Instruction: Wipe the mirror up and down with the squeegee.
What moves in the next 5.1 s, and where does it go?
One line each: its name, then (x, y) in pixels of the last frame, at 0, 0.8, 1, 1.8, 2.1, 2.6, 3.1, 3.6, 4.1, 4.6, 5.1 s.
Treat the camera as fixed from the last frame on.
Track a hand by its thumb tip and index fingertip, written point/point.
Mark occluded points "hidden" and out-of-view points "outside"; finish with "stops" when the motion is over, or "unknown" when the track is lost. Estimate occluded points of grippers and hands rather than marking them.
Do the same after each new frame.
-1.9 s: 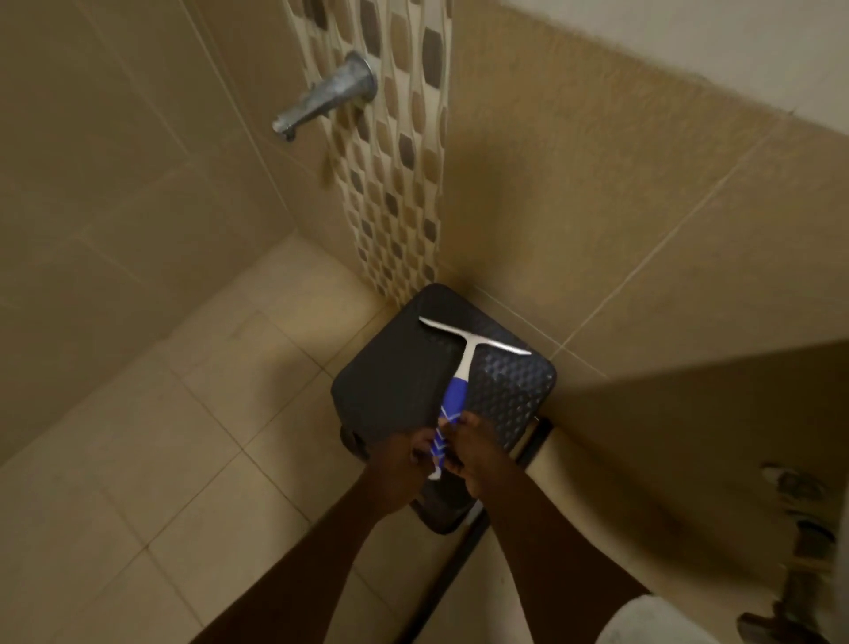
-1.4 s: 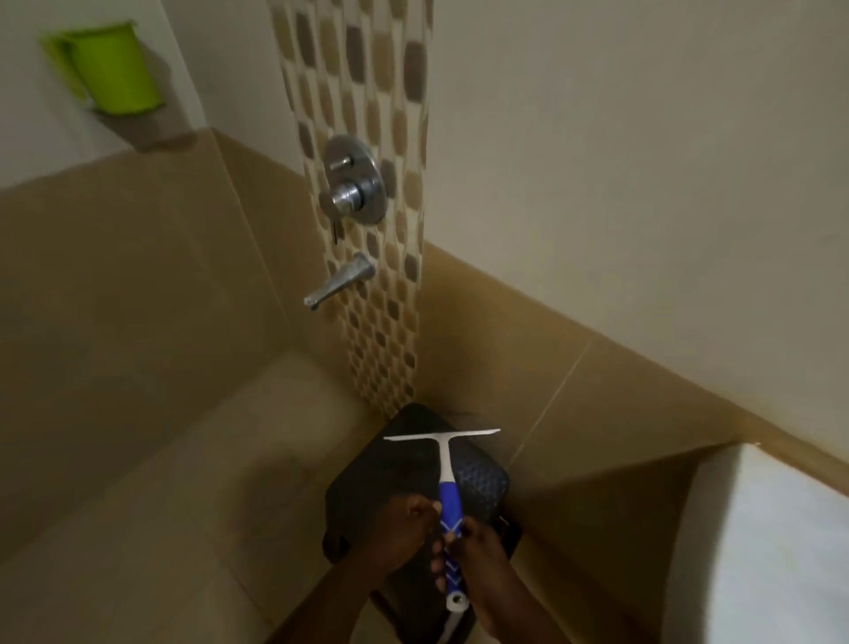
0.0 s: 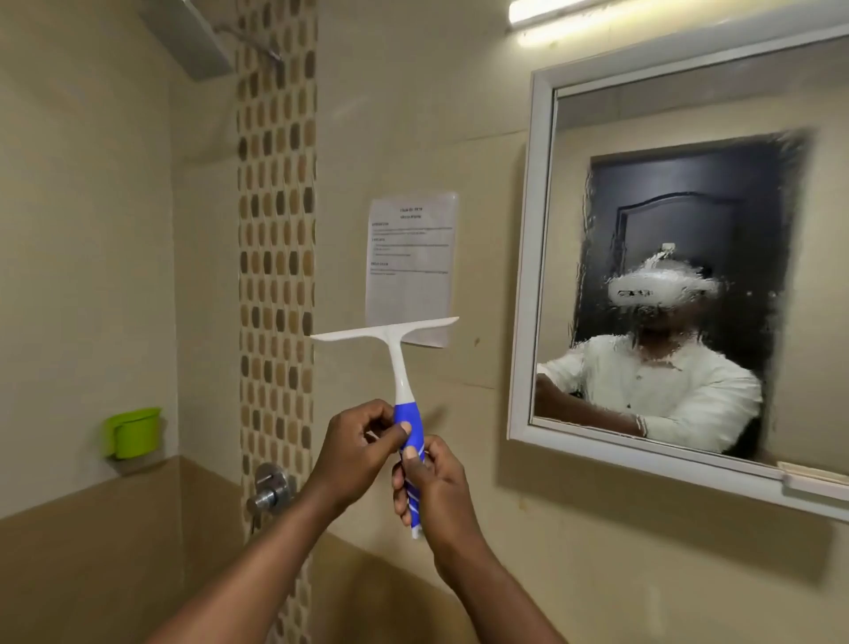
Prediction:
blue and white squeegee: (405, 404) (461, 234) (520, 198) (626, 141) (634, 134) (632, 137) (630, 187) (623, 237) (614, 293) (606, 363) (600, 433)
left hand: (407, 425)/(407, 436) (456, 252)/(453, 276) (492, 240)/(506, 227) (483, 246)/(472, 199) (485, 252)/(476, 205) (483, 264)/(475, 217) (488, 291)/(481, 244) (485, 312)/(478, 267) (479, 329)/(470, 285) (473, 357)/(467, 315) (470, 394)/(464, 352)
right hand: (406, 449)/(394, 456) (453, 282)/(444, 288) (511, 244)/(505, 250) (618, 174)/(615, 176) (625, 167)/(623, 171) (628, 163)/(605, 191) (620, 217)/(600, 239) (612, 268)/(591, 290) (605, 319)/(582, 337) (596, 389)/(574, 405) (592, 462)/(568, 473)

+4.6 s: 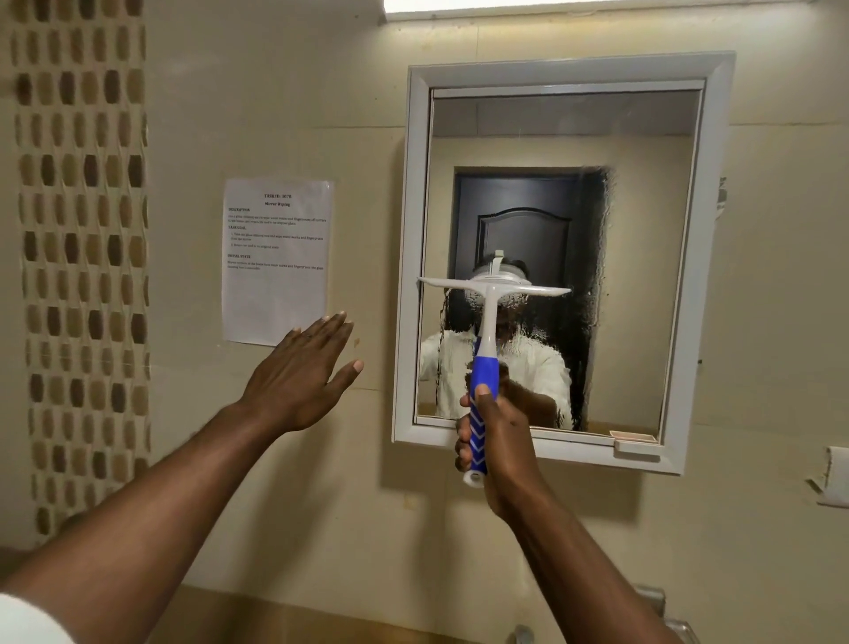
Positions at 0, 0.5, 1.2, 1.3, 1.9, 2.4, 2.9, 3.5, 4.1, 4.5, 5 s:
blue and white squeegee: (486, 359) (482, 426) (480, 505) (479, 514) (500, 432) (570, 154) (574, 149) (575, 189) (564, 285) (556, 380) (556, 496)
left hand: (356, 360)/(347, 315) (353, 399)/(346, 355) (354, 442)/(348, 398) (353, 446)/(347, 403) (356, 401)/(351, 356) (411, 279)/(403, 230) (409, 282)/(402, 233) (412, 302)/(405, 253) (402, 345)/(398, 297) (396, 384)/(392, 337) (398, 445)/(396, 396)
right hand: (478, 384)/(458, 402) (476, 455)/(455, 469) (471, 539)/(452, 558) (471, 548)/(451, 567) (495, 460)/(472, 482) (566, 184)/(543, 207) (573, 177)/(543, 202) (570, 218)/(548, 240) (563, 312)/(538, 332) (552, 408)/(530, 427) (552, 527)/(528, 548)

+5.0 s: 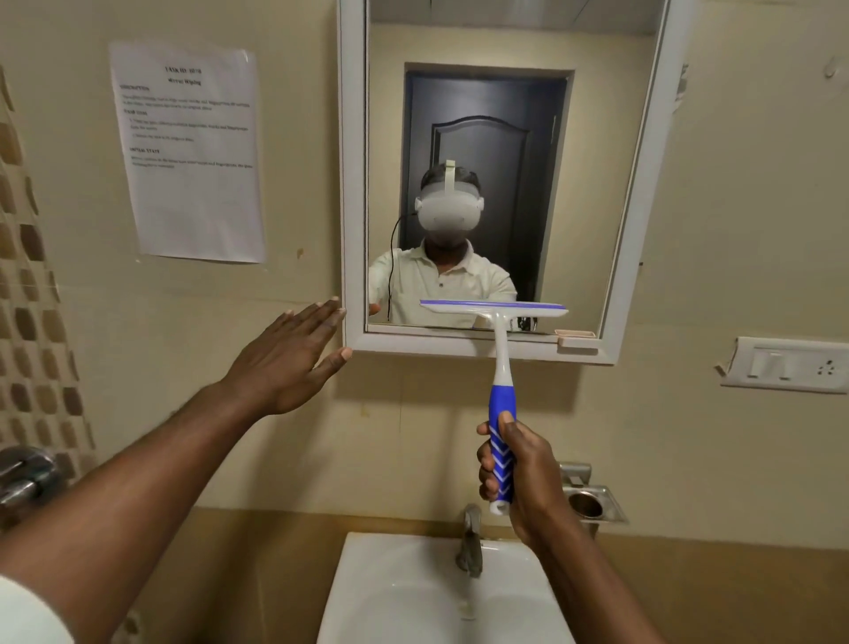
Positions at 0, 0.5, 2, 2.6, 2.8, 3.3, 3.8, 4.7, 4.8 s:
blue and white squeegee: (503, 386) (503, 408) (610, 8) (603, 56) (600, 78) (590, 142) (572, 242) (555, 384) (555, 383)
left hand: (347, 349)/(344, 302) (342, 370)/(339, 325) (379, 232)/(373, 174) (387, 256)/(384, 194) (386, 263)/(384, 203) (381, 280)/(379, 223) (364, 311)/(363, 250) (368, 354)/(369, 299) (370, 354)/(371, 300)
right hand: (498, 413)/(476, 434) (501, 437)/(478, 456) (608, 46)/(578, 78) (601, 92)/(571, 124) (595, 115)/(568, 145) (588, 176)/(557, 202) (568, 273)/(535, 294) (552, 410)/(526, 428) (553, 413)/(537, 429)

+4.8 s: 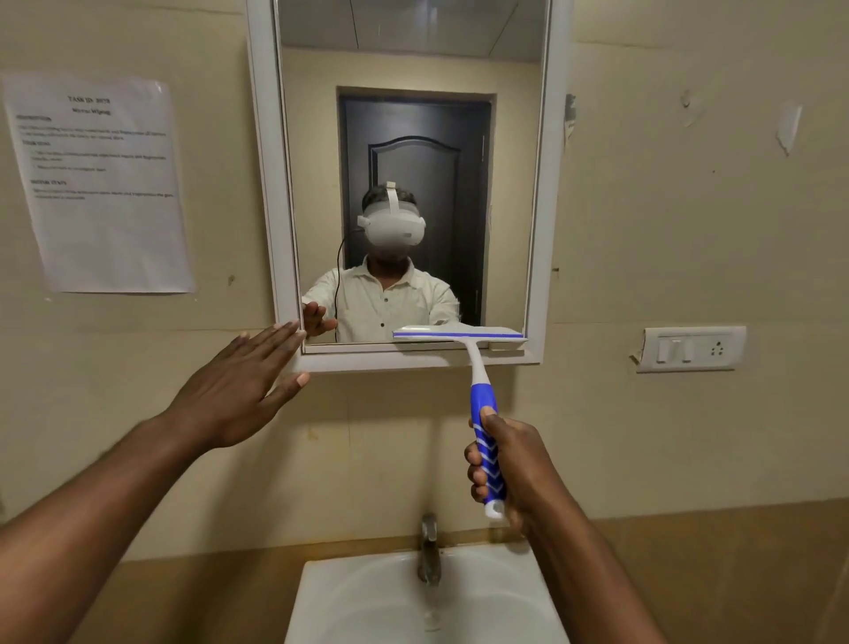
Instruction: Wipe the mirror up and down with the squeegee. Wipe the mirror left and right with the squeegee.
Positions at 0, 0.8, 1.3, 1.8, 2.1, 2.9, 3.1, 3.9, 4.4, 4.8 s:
blue and white squeegee: (482, 385) (396, 81) (376, 46) (410, 47) (475, 44) (645, 47) (653, 51) (404, 108) (375, 150) (419, 160)
left hand: (303, 375)/(303, 322) (255, 271)/(251, 212) (237, 230)/(228, 170) (274, 224)/(264, 164) (310, 224)/(302, 168) (383, 238)/(384, 184) (383, 242)/(385, 186) (281, 251)/(276, 185) (207, 265)/(199, 198) (240, 275)/(238, 210)
right hand: (481, 413)/(468, 430) (435, 126)/(431, 88) (434, 57)/(400, 13) (467, 54)/(435, 14) (528, 48)/(500, 10) (697, 56)/(679, 25) (707, 59)/(688, 28) (456, 118)/(428, 79) (416, 159)/(396, 122) (459, 172)/(442, 137)

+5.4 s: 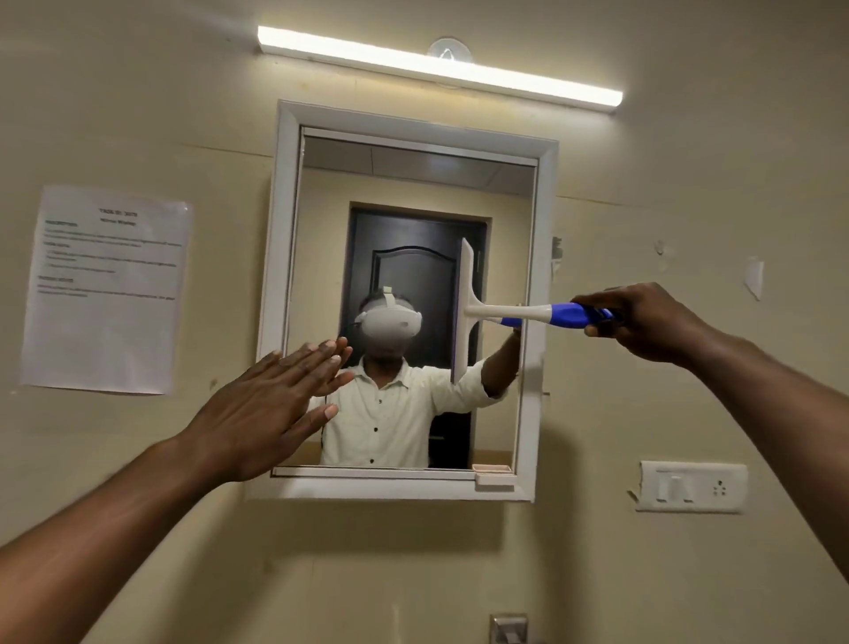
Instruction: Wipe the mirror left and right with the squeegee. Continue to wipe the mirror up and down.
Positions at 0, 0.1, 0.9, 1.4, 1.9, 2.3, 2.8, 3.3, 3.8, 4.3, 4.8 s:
blue and white squeegee: (552, 313) (575, 317) (507, 326) (362, 375) (376, 395) (426, 405) (550, 411) (617, 411) (550, 380) (497, 277) (493, 211)
left hand: (331, 405)/(340, 340) (346, 407)/(354, 343) (346, 419)/(354, 357) (167, 426)/(177, 362) (193, 440)/(205, 373) (283, 431)/(291, 370) (418, 424)/(419, 367) (505, 429)/(506, 372) (415, 432)/(420, 373) (334, 411)/(339, 349) (366, 331)/(367, 270)
right hand: (593, 329)/(576, 297) (617, 335)/(599, 304) (553, 345)/(531, 310) (402, 389)/(380, 352) (414, 411)/(394, 373) (463, 426)/(445, 387) (596, 430)/(572, 398) (680, 431)/(641, 397) (578, 411)/(572, 381) (491, 315)/(507, 298) (479, 246)/(502, 232)

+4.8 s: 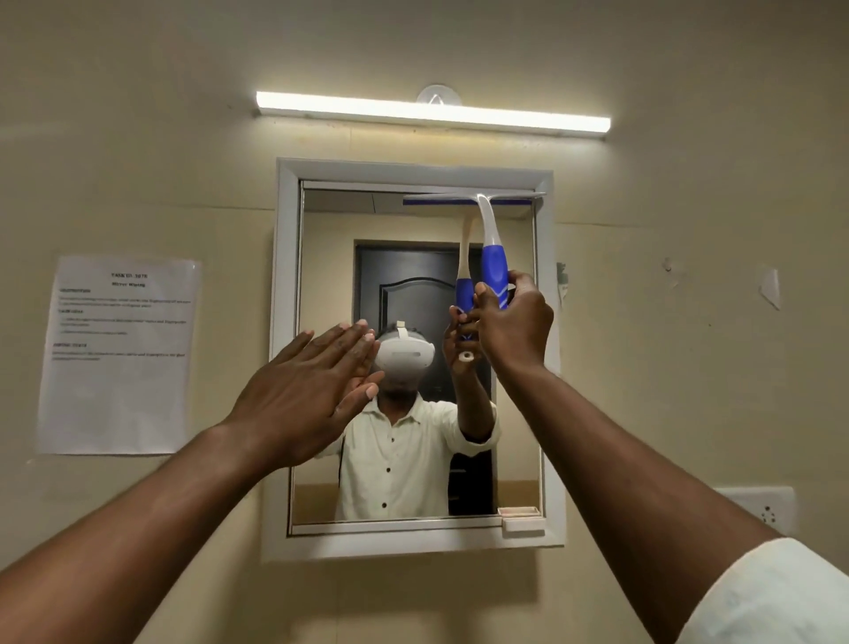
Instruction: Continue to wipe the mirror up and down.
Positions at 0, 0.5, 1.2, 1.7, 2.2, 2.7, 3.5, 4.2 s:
blue and white squeegee: (494, 247) (489, 247) (491, 254) (488, 285) (488, 301) (486, 347) (487, 445) (489, 599)
left hand: (374, 381)/(372, 318) (356, 397)/(356, 332) (352, 415)/(355, 346) (360, 423)/(360, 352) (350, 449)/(352, 373) (353, 463)/(355, 389) (360, 508)/(363, 434) (343, 560)/(347, 485)
right hand: (483, 283)/(505, 267) (481, 272)/(497, 266) (481, 282)/(496, 276) (479, 313)/(493, 305) (477, 327)/(484, 327) (477, 375)/(482, 374) (472, 481)/(482, 469) outside

